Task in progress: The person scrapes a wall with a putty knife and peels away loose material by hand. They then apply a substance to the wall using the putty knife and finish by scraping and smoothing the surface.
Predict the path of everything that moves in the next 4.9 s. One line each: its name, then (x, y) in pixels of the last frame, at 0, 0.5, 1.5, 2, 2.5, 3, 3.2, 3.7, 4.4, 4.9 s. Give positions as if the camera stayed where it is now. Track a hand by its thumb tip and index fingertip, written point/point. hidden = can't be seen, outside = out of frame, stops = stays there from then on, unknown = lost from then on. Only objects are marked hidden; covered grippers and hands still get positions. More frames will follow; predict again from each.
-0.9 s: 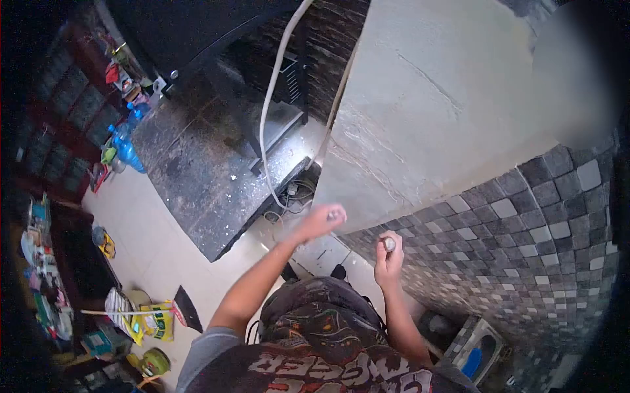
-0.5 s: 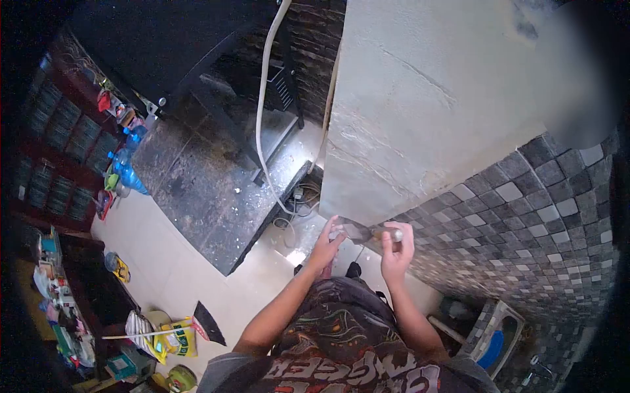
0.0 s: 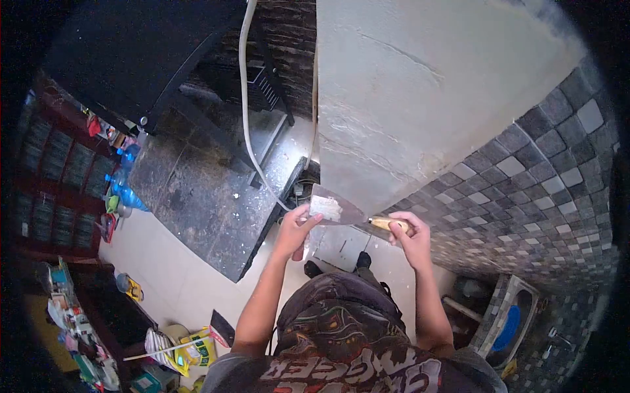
wide putty knife with yellow wooden handle: (358, 216) (352, 243) (321, 190) (334, 195) (334, 212) (331, 206) (331, 202) (332, 202) (342, 198) (348, 201)
small putty knife with red handle: (311, 222) (311, 234) (293, 195) (306, 200) (324, 222) (310, 213) (305, 207) (299, 206) (305, 204) (312, 209)
left hand: (321, 216)/(321, 212) (324, 232)/(325, 226) (287, 183)/(291, 186) (302, 184)/(307, 186) (308, 193)/(322, 196) (298, 195)/(308, 195) (296, 193)/(300, 189) (296, 194)/(298, 191) (306, 190)/(309, 185) (322, 201)/(325, 199)
right hand: (391, 224)/(389, 217) (367, 261)/(359, 248) (383, 220)/(373, 204) (355, 214)/(356, 205) (349, 245)/(347, 226) (363, 226)/(356, 218) (361, 231)/(356, 219) (362, 229)/(355, 220) (364, 225)/(359, 223) (370, 224)/(360, 224)

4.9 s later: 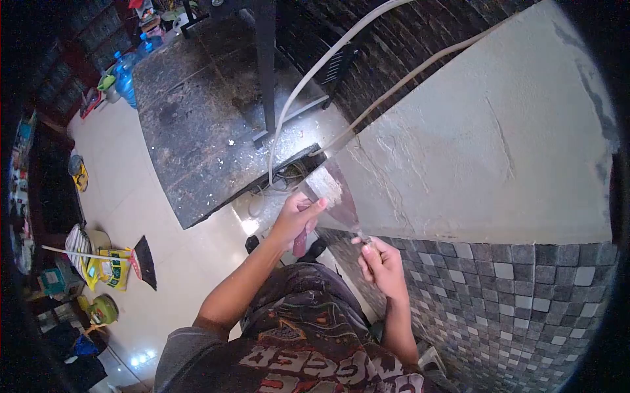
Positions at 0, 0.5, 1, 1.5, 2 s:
wide putty knife with yellow wooden handle: (350, 217) (355, 236) (379, 205) (371, 191) (367, 184)
small putty knife with red handle: (310, 204) (320, 224) hidden hidden hidden
left hand: (326, 203)/(327, 201) (338, 222)/(340, 222) (363, 211)/(359, 175) (360, 200)/(354, 161) (352, 195)/(347, 156)
right hand: (359, 250)/(349, 244) (359, 253)/(355, 235) (381, 231)/(388, 206) (374, 215)/(377, 189) (370, 205)/(371, 178)

